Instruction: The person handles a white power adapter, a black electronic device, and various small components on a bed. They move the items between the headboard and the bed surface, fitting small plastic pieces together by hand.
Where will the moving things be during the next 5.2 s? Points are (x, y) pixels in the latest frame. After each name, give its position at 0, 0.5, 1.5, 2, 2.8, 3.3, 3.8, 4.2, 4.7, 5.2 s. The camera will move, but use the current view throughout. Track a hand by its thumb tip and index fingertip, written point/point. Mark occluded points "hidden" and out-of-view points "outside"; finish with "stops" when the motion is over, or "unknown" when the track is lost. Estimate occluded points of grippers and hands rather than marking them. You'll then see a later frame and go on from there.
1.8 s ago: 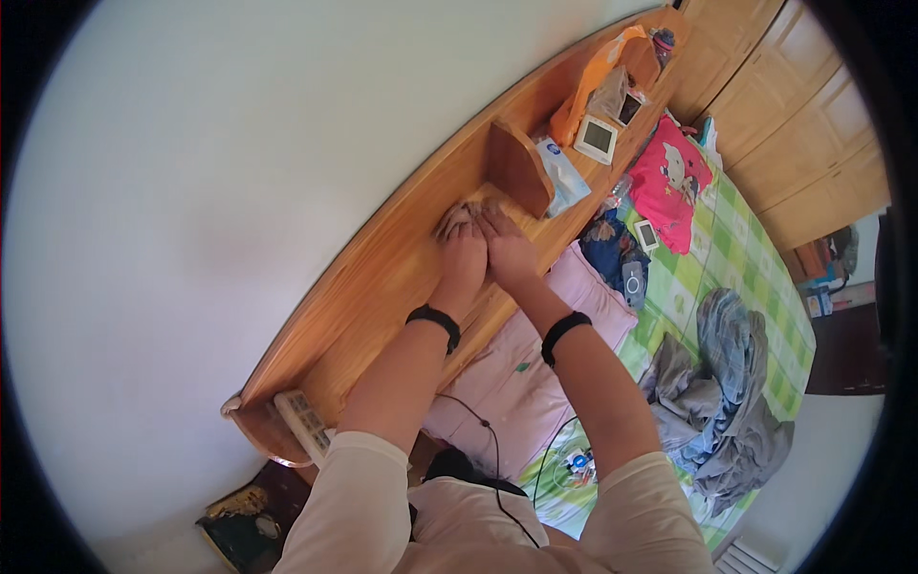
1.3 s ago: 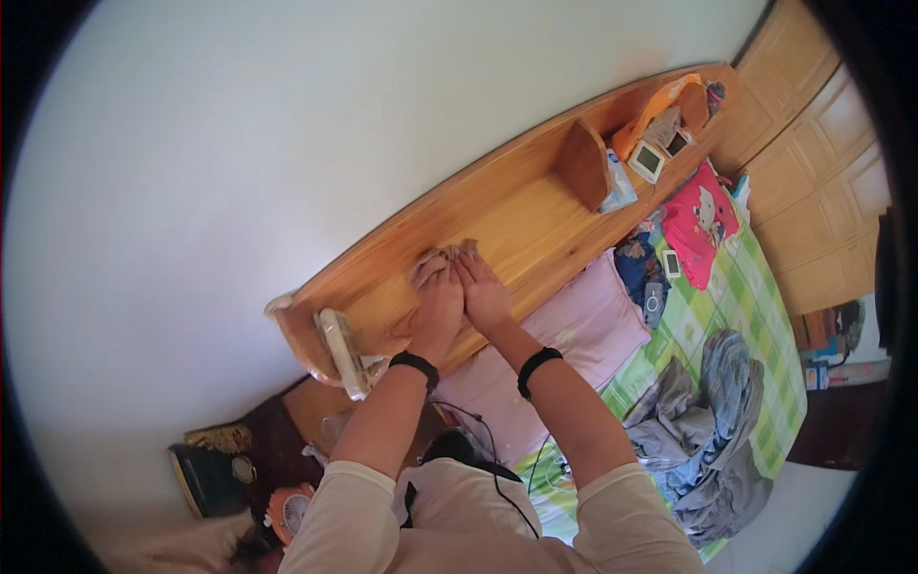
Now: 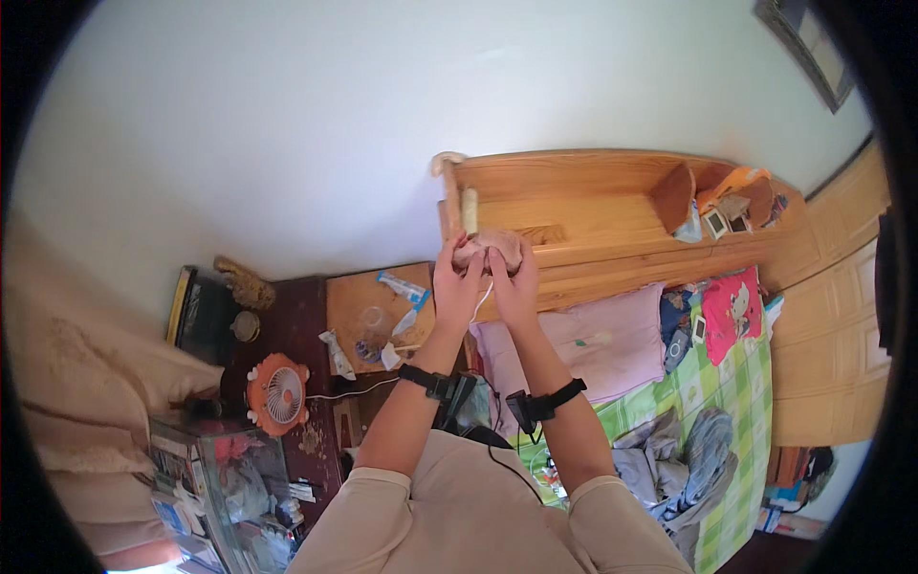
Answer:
pinkish-brown cleaning cloth: (491, 248) (328, 346) (306, 471) (312, 465) (310, 468) (310, 468) hidden hidden hidden hidden
left hand: (478, 248)/(466, 233) (319, 339)/(324, 346) (306, 475)/(309, 474) (315, 471)/(311, 476) (353, 419)/(356, 409) (552, 418)/(554, 408) (587, 439)/(586, 435) (559, 441)/(555, 435) (544, 451)/(544, 442) (537, 452)/(542, 443)
right hand: (493, 248)/(504, 230) (327, 339)/(334, 319) (303, 467)/(306, 451) (319, 461)/(316, 443) (373, 421)/(375, 404) (560, 424)/(562, 412) (600, 467)/(603, 462) (558, 465)/(559, 464) (544, 456)/(546, 461) (543, 454)/(549, 460)

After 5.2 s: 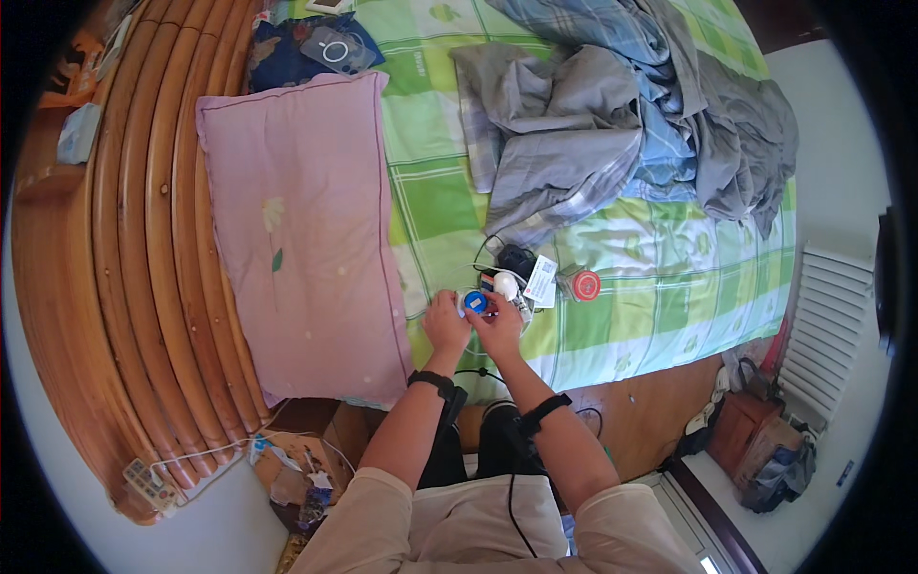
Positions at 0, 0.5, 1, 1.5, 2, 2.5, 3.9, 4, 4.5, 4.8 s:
white power adapter with cable: (462, 303) (447, 320) (432, 332) (409, 391) (381, 535) (355, 545) (461, 333) (480, 324) (596, 403) (384, 552)
small blue-capped container: (475, 303) (485, 313) (477, 337) stops
left hand: (467, 306)/(455, 297) (453, 326)/(433, 318) (435, 327)/(423, 317) (413, 376)/(369, 334) (394, 511)/(368, 448) (358, 498)/(354, 440) (348, 118)/(464, 110) (354, 113)/(482, 111) (423, 173)/(570, 182) (181, 378)/(409, 242)
right hand: (467, 310)/(483, 294) (471, 314)/(490, 301) (476, 305)/(479, 298) (452, 397)/(442, 388) (462, 489)/(459, 465) (488, 516)/(503, 484) (498, 406)/(486, 402) (500, 401)/(487, 400) (508, 431)/(502, 405) (528, 472)/(543, 430)

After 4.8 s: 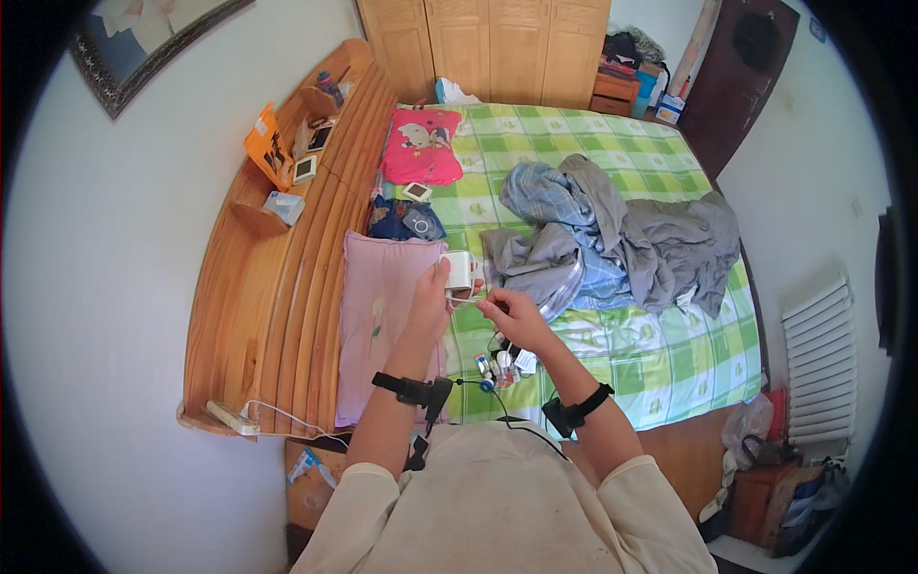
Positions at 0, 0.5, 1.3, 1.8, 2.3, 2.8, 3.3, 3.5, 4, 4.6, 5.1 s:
white power adapter with cable: (458, 270) (431, 291) (446, 331) (462, 334) (470, 325) (468, 316) (460, 308) (452, 311) (445, 315) (437, 307) (452, 316)
left hand: (443, 256)/(462, 258) (413, 272)/(435, 274) (434, 304)/(456, 312) (451, 317)/(486, 320) (459, 304)/(490, 316) (453, 298)/(474, 309) (440, 295)/(461, 302) (435, 295)/(452, 299) (437, 294)/(438, 292) (415, 291)/(432, 289) (442, 293)/(445, 294)
right hand: (480, 302)/(487, 309) (475, 305)/(478, 300) (476, 321)/(481, 309) (491, 299)/(489, 295) (484, 299)/(473, 298) (483, 311)/(478, 304) (471, 341)/(471, 342) (468, 350)/(472, 345) (476, 343)/(480, 338) (469, 350)/(473, 344) (468, 346)/(477, 338)

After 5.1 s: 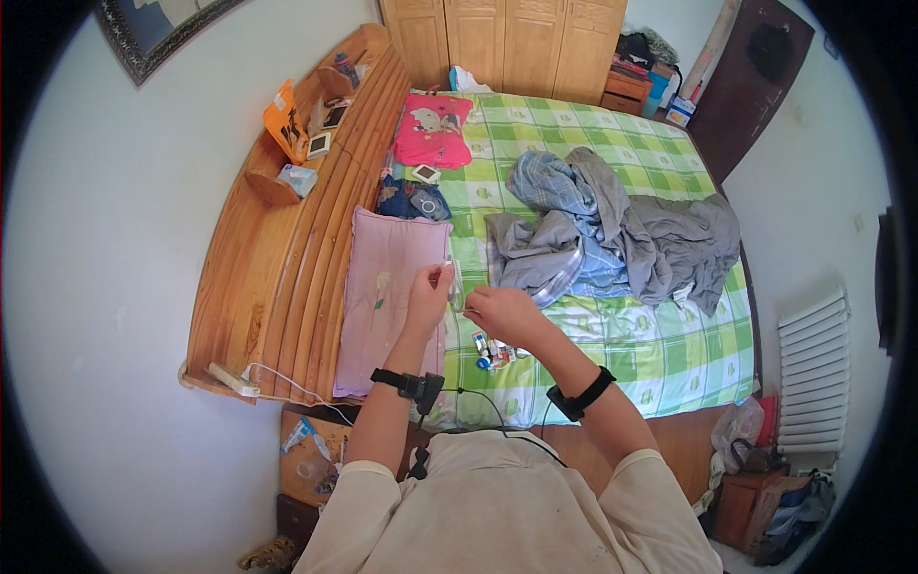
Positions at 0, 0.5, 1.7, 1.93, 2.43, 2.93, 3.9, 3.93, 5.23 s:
white power adapter with cable: (453, 284) (475, 299) (507, 294) (506, 291) (477, 271) (460, 272) (510, 307) (509, 306) (499, 289)
left hand: (446, 263)/(448, 265) (472, 279)/(475, 281) (497, 278)/(508, 277) (496, 280)/(508, 278) (464, 257)/(466, 257) (453, 259)/(445, 256) (493, 286)/(509, 281) (495, 288)/(511, 283) (474, 284)/(496, 271)
right hand: (467, 313)/(476, 306) (492, 289)/(504, 271) (519, 246)/(516, 264) (515, 248)/(505, 268) (483, 303)/(488, 296) (478, 306)/(493, 302) (504, 257)/(522, 265) (506, 256)/(523, 266) (504, 287)/(504, 264)

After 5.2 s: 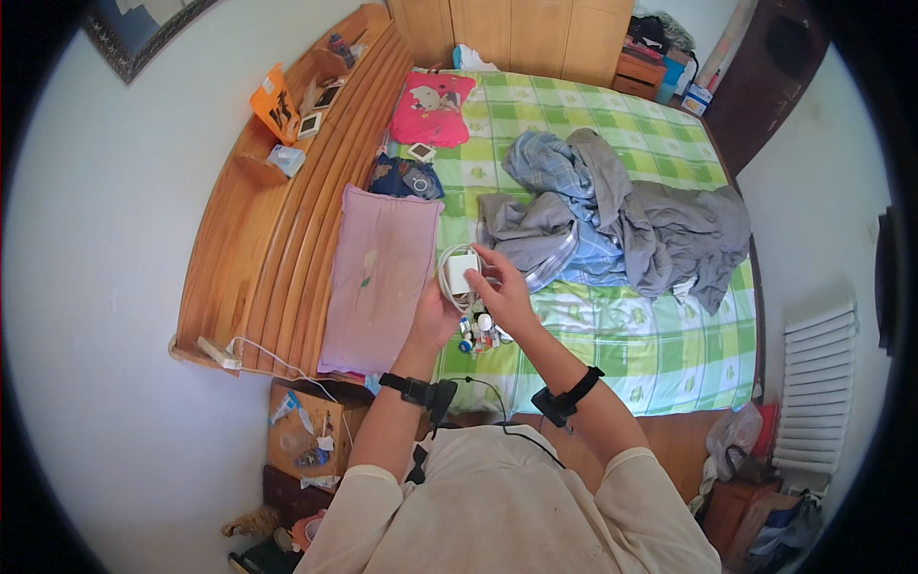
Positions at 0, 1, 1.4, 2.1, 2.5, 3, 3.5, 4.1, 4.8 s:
white power adapter with cable: (462, 273) (287, 271) (236, 301) (233, 326) (231, 326) (228, 330) stops
left hand: (440, 266)/(464, 254) (284, 269)/(294, 259) (237, 308)/(240, 305) (245, 334)/(240, 340) (240, 324)/(236, 338) (238, 333)/(238, 341) (238, 332)/(238, 331) (299, 257)/(309, 252) (457, 282)/(463, 281)
right hand: (468, 271)/(472, 247) (298, 272)/(303, 256) (242, 296)/(246, 288) (241, 322)/(243, 313) (245, 327)/(240, 319) (245, 333)/(243, 324) (242, 319)/(244, 316) (318, 254)/(321, 250) (501, 296)/(502, 293)

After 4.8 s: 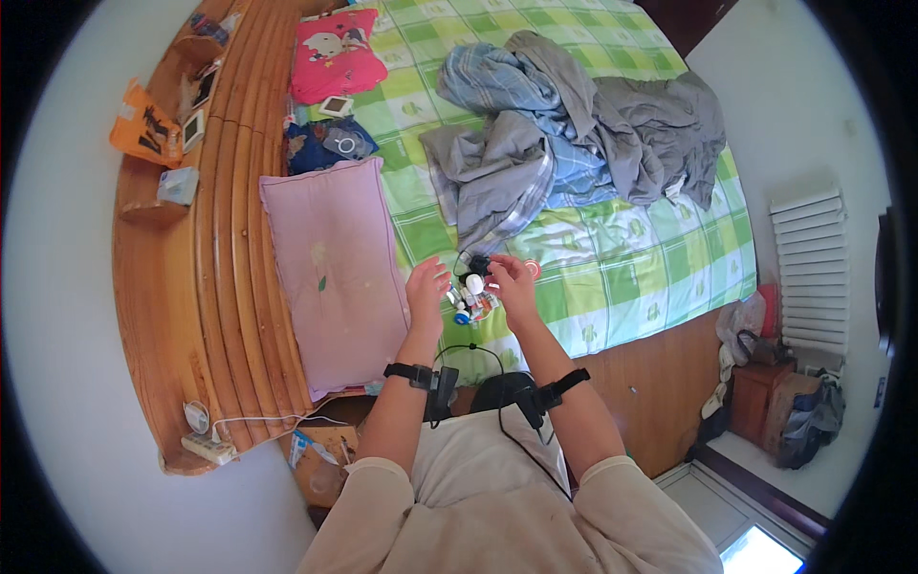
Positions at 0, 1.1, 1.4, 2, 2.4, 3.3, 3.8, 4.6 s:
black electronic device with cable: (479, 265) (478, 275) (479, 274) (470, 272) (476, 254) (365, 223) (374, 218) (331, 245)
left hand: (432, 260)/(438, 253) (469, 279)/(474, 279) (467, 272)/(468, 271) (450, 265)/(454, 265) (430, 286)/(432, 295) (371, 247)/(366, 230) (372, 243)/(361, 225) (324, 255)/(332, 249)
right hand: (492, 261)/(491, 255) (474, 282)/(486, 264) (471, 278)/(481, 266) (468, 273)/(472, 259) (470, 256)/(474, 240) (380, 253)/(388, 226) (394, 246)/(405, 244) (401, 265)/(393, 251)

